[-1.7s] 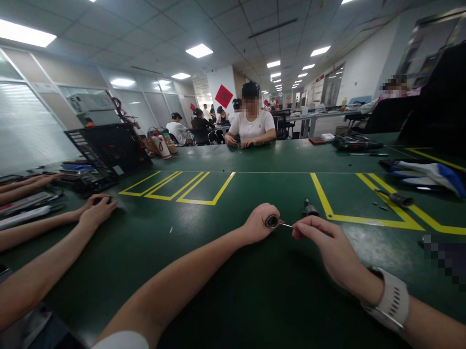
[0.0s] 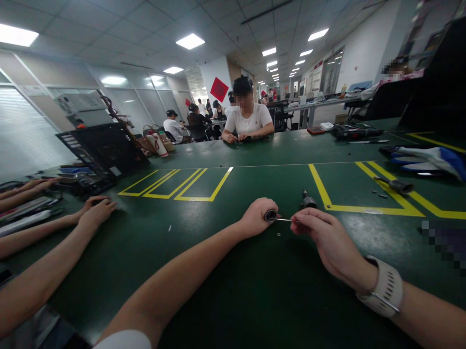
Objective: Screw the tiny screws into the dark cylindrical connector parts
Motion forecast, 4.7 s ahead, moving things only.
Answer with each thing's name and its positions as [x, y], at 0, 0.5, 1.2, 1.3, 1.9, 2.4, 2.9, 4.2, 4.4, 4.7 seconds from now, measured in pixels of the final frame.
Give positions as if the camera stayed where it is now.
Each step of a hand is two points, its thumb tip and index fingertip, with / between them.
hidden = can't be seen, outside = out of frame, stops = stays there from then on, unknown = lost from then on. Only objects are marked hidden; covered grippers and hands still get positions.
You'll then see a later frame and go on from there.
purple-handled screwdriver: [291, 221] [304, 216] [293, 225] [301, 222] [292, 219] [293, 220] [305, 222] [299, 232] [305, 226] [296, 221]
dark cylindrical connector: [269, 215] [258, 202] [257, 202] [261, 206] [269, 216] [268, 212] [269, 213] [273, 216] stops
left hand: [280, 217]/[274, 219] [268, 205]/[262, 205] [269, 206]/[262, 205] [274, 211]/[266, 209] [283, 221]/[274, 221] [272, 213]/[271, 216] [268, 213]/[269, 215] [278, 221]/[277, 216] [279, 221]/[278, 218] [277, 222]/[279, 220]
right hand: [296, 214]/[292, 220] [293, 221]/[291, 221] [290, 230]/[280, 228] [293, 226]/[286, 225] [297, 211]/[291, 221] [297, 210]/[293, 221] [296, 212]/[298, 225] [287, 227]/[287, 239] [292, 218]/[292, 233] [295, 213]/[295, 227]

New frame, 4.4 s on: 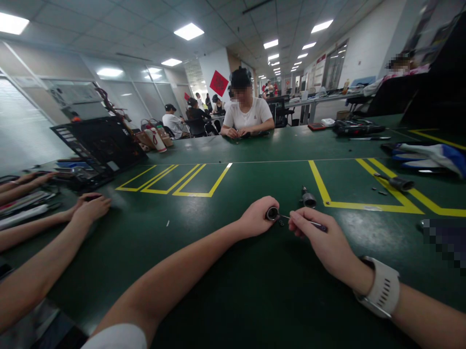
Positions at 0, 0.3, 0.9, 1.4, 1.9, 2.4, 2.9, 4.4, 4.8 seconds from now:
purple-handled screwdriver: [303, 222] [294, 218] [293, 216] [302, 215] [308, 218] [322, 211] [301, 213] [267, 242] [308, 261]
dark cylindrical connector: [272, 213] [273, 215] [274, 216] [273, 215] [270, 210] [274, 217] [280, 226] hidden hidden
left hand: [277, 217]/[277, 215] [275, 218]/[277, 217] [272, 218]/[277, 217] [273, 217]/[277, 215] [279, 219]/[277, 213] [282, 228]/[283, 220] [287, 241]/[292, 220] [327, 207]/[326, 209] [309, 203]/[306, 204]
right hand: [290, 214]/[290, 229] [293, 210]/[293, 223] [296, 206]/[296, 217] [305, 205]/[305, 214] [302, 207]/[305, 217] [314, 200]/[317, 211] [286, 214]/[284, 211] [270, 249]/[258, 249] [313, 272]/[301, 276]

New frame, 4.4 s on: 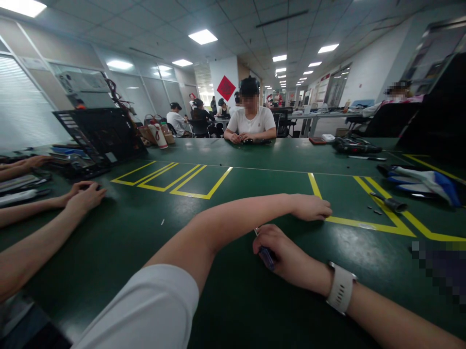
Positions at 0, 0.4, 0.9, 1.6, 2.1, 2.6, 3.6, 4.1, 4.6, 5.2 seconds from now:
purple-handled screwdriver: [265, 251] [305, 274] [341, 267] [344, 269] [343, 264] [336, 229] [296, 234] [309, 220] [318, 224] [258, 247]
dark cylindrical connector: hidden hidden [328, 253] [329, 251] hidden hidden [335, 228] hidden hidden [330, 224]
dark cylindrical connector: [309, 211] [309, 211] [309, 211] [309, 211] [309, 211] [309, 211] [247, 220] [265, 258] [265, 253] [236, 211]
left hand: [325, 221]/[324, 223] [308, 215]/[304, 216] [325, 220]/[329, 214] [270, 216]/[270, 218] [278, 238]/[273, 235] [323, 232]/[326, 226] [266, 207]/[272, 207] [284, 229]/[288, 230] [281, 266]/[279, 243] [238, 209]/[244, 203]
right hand: [267, 258]/[256, 257] [309, 286]/[297, 289] [335, 276]/[327, 275] [334, 276]/[326, 261] [334, 273]/[326, 259] [329, 234]/[324, 227] [305, 260]/[293, 246] [318, 233]/[304, 228] [313, 229]/[302, 218] [257, 258]/[248, 255]

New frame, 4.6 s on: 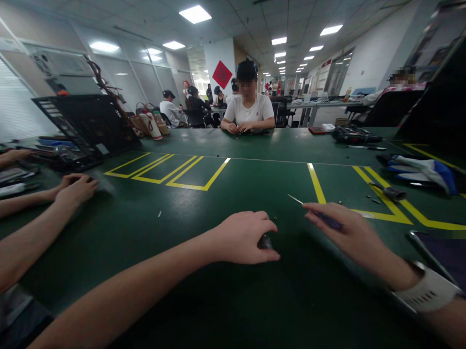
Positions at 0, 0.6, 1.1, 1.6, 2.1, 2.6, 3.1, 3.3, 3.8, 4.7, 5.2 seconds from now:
purple-handled screwdriver: [317, 213] [257, 237] [335, 261] [339, 261] [339, 263] [334, 310] [335, 309] [337, 307] [333, 303] [332, 308] [324, 318]
dark cylindrical connector: [264, 243] [234, 202] [262, 217] [272, 238] [272, 242] [272, 254] [270, 257] [269, 257] stops
left hand: [280, 255]/[278, 233] [237, 200]/[242, 194] [259, 215]/[263, 206] [269, 236]/[270, 222] [273, 245]/[272, 226] [280, 260]/[277, 238] [278, 263]/[278, 244] [275, 266]/[278, 247] [270, 262]/[279, 249] [272, 261]/[278, 245] [275, 260]/[278, 246]
right hand: [313, 218]/[302, 207] [256, 248]/[247, 245] [325, 254]/[312, 263] [324, 248]/[321, 264] [329, 255]/[323, 267] [324, 309]/[306, 294] [321, 312]/[301, 296] [320, 306]/[303, 291] [318, 305]/[302, 290] [318, 306]/[302, 292] [321, 311]/[297, 303]

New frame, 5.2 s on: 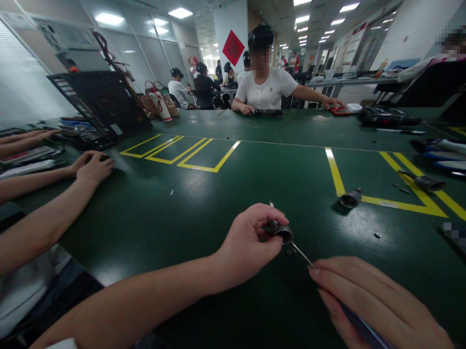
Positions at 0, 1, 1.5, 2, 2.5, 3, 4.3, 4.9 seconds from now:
purple-handled screwdriver: [339, 301] [387, 281] [342, 244] [346, 287] [345, 300] [336, 300] [313, 287] [321, 295]
dark cylindrical connector: [282, 233] [277, 225] [277, 220] [279, 220] [285, 234] [284, 236] stops
left hand: [286, 240]/[290, 227] [284, 234]/[284, 216] [284, 233]/[278, 210] [282, 227]/[281, 210] [291, 242]/[293, 223] [291, 242]/[293, 226] [285, 238]/[288, 227] [286, 239]/[289, 228]
right hand: [335, 294]/[309, 284] [361, 277]/[345, 275] [330, 239]/[326, 243] [333, 286]/[319, 277] [338, 289]/[321, 295] [329, 292]/[314, 295] [321, 299]/[304, 302] [327, 301]/[307, 294]

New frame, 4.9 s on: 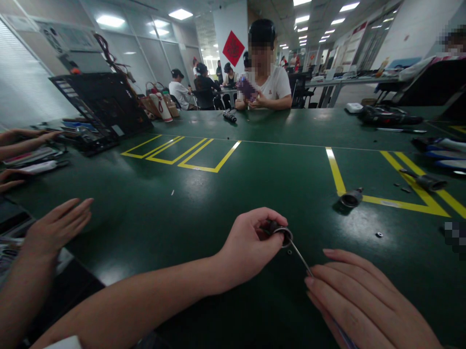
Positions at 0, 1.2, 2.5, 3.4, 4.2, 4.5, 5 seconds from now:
purple-handled screwdriver: [322, 294] [341, 273] [349, 280] [335, 296] [321, 292] [323, 297] [318, 286]
right hand: [328, 300]/[308, 293] [323, 272]/[310, 254] [328, 282]/[316, 260] [332, 288]/[306, 280] [332, 304]/[302, 292] [331, 295]/[303, 289] [329, 305]/[298, 284]

